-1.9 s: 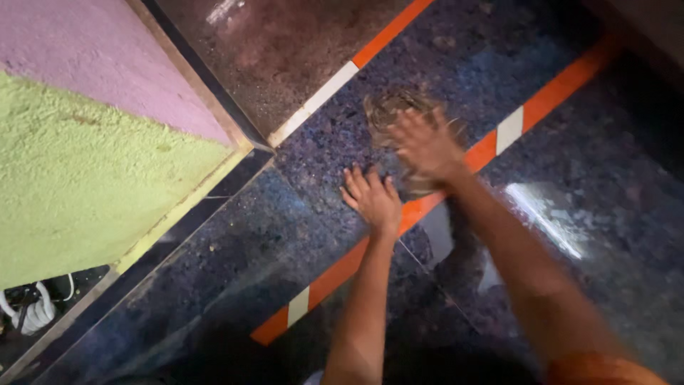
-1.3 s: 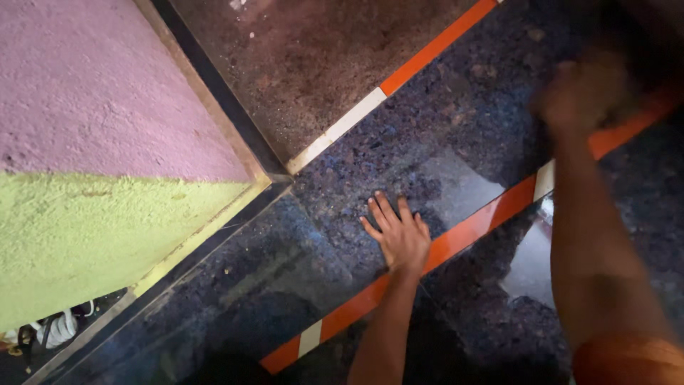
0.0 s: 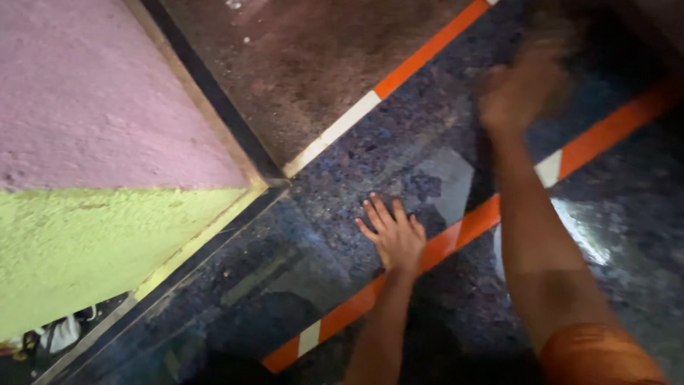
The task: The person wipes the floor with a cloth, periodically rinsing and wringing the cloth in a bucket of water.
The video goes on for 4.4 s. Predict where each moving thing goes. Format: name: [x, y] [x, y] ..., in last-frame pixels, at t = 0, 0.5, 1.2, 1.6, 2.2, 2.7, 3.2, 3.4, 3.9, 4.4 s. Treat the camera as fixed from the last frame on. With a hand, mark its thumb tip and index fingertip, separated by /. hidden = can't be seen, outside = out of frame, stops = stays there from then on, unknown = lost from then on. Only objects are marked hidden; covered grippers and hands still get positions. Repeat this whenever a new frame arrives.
brown striped cloth: [550, 48] [675, 154] outside outside [668, 291] outside [627, 321] outside [525, 327] outside
left hand: [413, 216]/[394, 198] [406, 215]/[389, 196] [468, 279]/[459, 255] [475, 281]/[468, 259] [462, 285]/[457, 264] [467, 278]/[461, 254] [452, 348]/[435, 313] [447, 365]/[427, 324] [421, 354]/[428, 321] outside/[431, 345]
right hand: [496, 75]/[534, 42] [667, 139]/outside outside outside [650, 337]/[677, 319] outside [611, 363]/[645, 351] outside [481, 368]/[515, 351] outside

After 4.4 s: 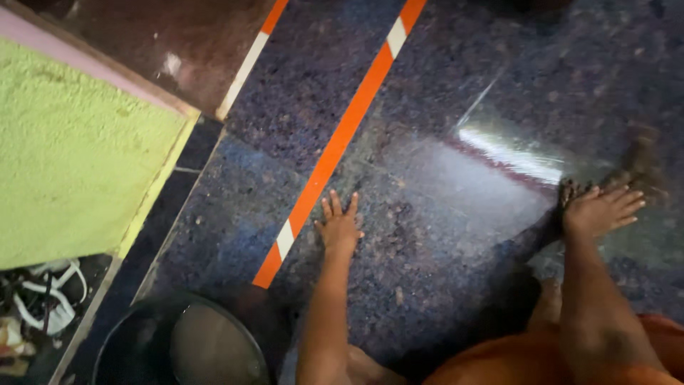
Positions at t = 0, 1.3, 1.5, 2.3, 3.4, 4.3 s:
brown striped cloth: [631, 180] [285, 50] [217, 176] [371, 42] [220, 247] [242, 337]
left hand: [360, 234]/[355, 194] [312, 211]/[295, 205] [311, 211]/[294, 205] [304, 196]/[280, 190] [242, 331]/[223, 330] outside
right hand: [582, 178]/[619, 176] [292, 116]/[288, 87] [251, 200]/[228, 184] [381, 92]/[393, 57] [227, 188]/[215, 178] [286, 216]/[280, 198]

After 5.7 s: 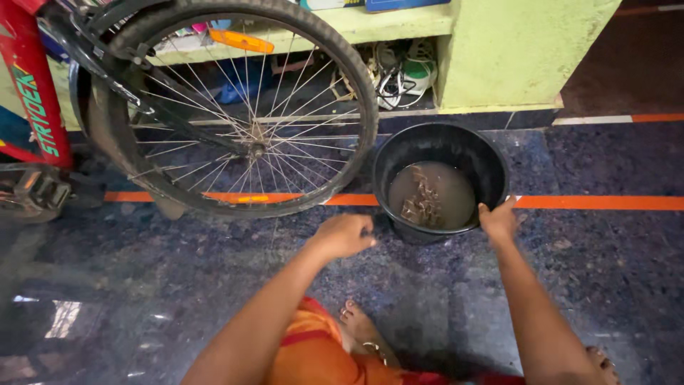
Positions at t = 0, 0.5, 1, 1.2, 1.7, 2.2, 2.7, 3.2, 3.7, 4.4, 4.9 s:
brown striped cloth: [421, 198] [421, 198] [421, 198] [421, 198] [421, 198] [256, 292] [220, 257] [218, 263] [390, 138] [423, 189] [417, 184]
black plastic bucket: [439, 180] [447, 182] [354, 238] [308, 243] [255, 272] [238, 260] stops
left hand: [373, 239]/[367, 227] [343, 285]/[346, 262] [188, 334]/[185, 325] outside/[165, 380] [250, 283]/[250, 274] [267, 295]/[268, 288] [221, 253]/[223, 244] [204, 263]/[205, 245] [326, 137]/[331, 126] [384, 220]/[380, 210] [388, 204]/[380, 190]
right hand: [479, 205]/[512, 193] [480, 216]/[508, 207] [399, 260]/[426, 246] [355, 262]/[381, 243] [308, 280]/[331, 254] [311, 267]/[321, 251] [250, 258]/[244, 242] [259, 240]/[257, 236] [413, 128]/[414, 121] [437, 217]/[443, 199] [409, 197]/[403, 183]

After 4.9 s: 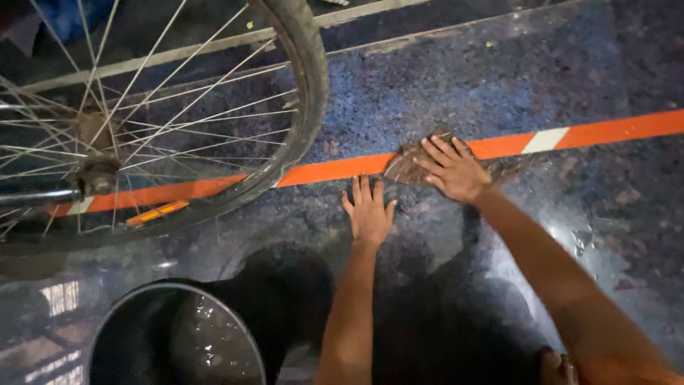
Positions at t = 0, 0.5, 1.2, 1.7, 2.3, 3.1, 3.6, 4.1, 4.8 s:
brown striped cloth: [433, 163] [404, 68] [492, 35] [609, 40] [591, 44] [383, 57] [295, 141] [346, 155] [403, 273]
left hand: [394, 201]/[379, 181] [396, 200]/[374, 181] [397, 196]/[377, 176] [405, 183]/[387, 163] [406, 182]/[387, 162] [381, 189]/[370, 171] [344, 207]/[318, 205] [338, 206]/[312, 203] [347, 236]/[327, 229]
right hand: [423, 184]/[411, 162] [408, 103]/[403, 84] [471, 62]/[476, 42] [593, 30]/[606, 14] [575, 47]/[600, 24] [390, 59]/[406, 54] [316, 146]/[316, 142] [367, 184]/[352, 168] [372, 278]/[362, 257]

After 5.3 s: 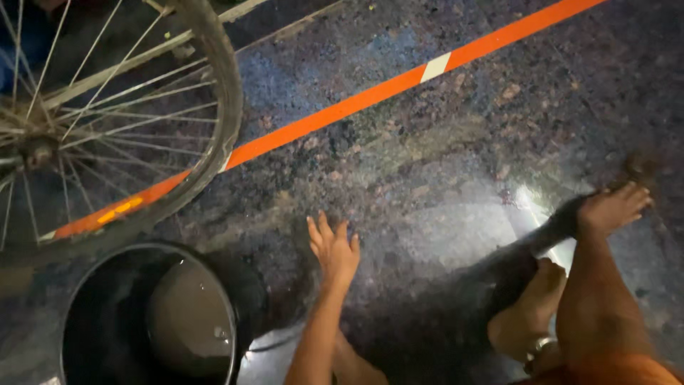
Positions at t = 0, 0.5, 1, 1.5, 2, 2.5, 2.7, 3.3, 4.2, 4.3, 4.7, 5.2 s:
brown striped cloth: [636, 176] [433, 230] [448, 228] [448, 231] [377, 259] [389, 148] [359, 143] [246, 197] [413, 172] [434, 169] [288, 342] [523, 228]
left hand: [354, 238]/[342, 221] [352, 261]/[337, 245] [289, 318]/[252, 309] [223, 347]/[178, 342] [190, 341]/[137, 349] [287, 324]/[266, 313] [290, 323]/[269, 311] [290, 320]/[269, 311] [285, 322]/[265, 313] [285, 320]/[266, 312] [253, 334]/[241, 336] [370, 349]/[329, 309]
right hand: [572, 164]/[589, 141] [386, 259]/[389, 237] [457, 252]/[468, 226] [449, 250]/[445, 221] [361, 276]/[363, 248] [379, 168]/[384, 147] [336, 162]/[342, 140] [252, 211]/[243, 198] unknown

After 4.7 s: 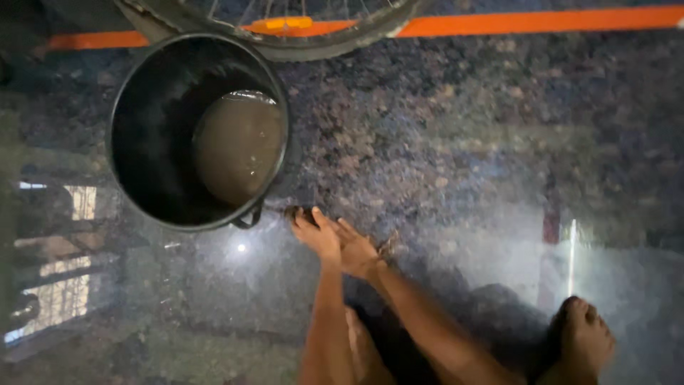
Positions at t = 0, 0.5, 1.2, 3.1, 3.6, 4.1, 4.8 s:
brown striped cloth: [347, 233] [662, 232] [643, 229] hidden hidden outside hidden
left hand: [315, 211]/[299, 208] [430, 276]/[405, 220] [429, 276]/[406, 214] [477, 100]/[456, 75] [483, 96]/[462, 73] [482, 89]/[460, 68] [479, 90]/[458, 69]
right hand: [327, 254]/[318, 225] [669, 258]/outside [610, 247]/[635, 230] outside outside outside outside

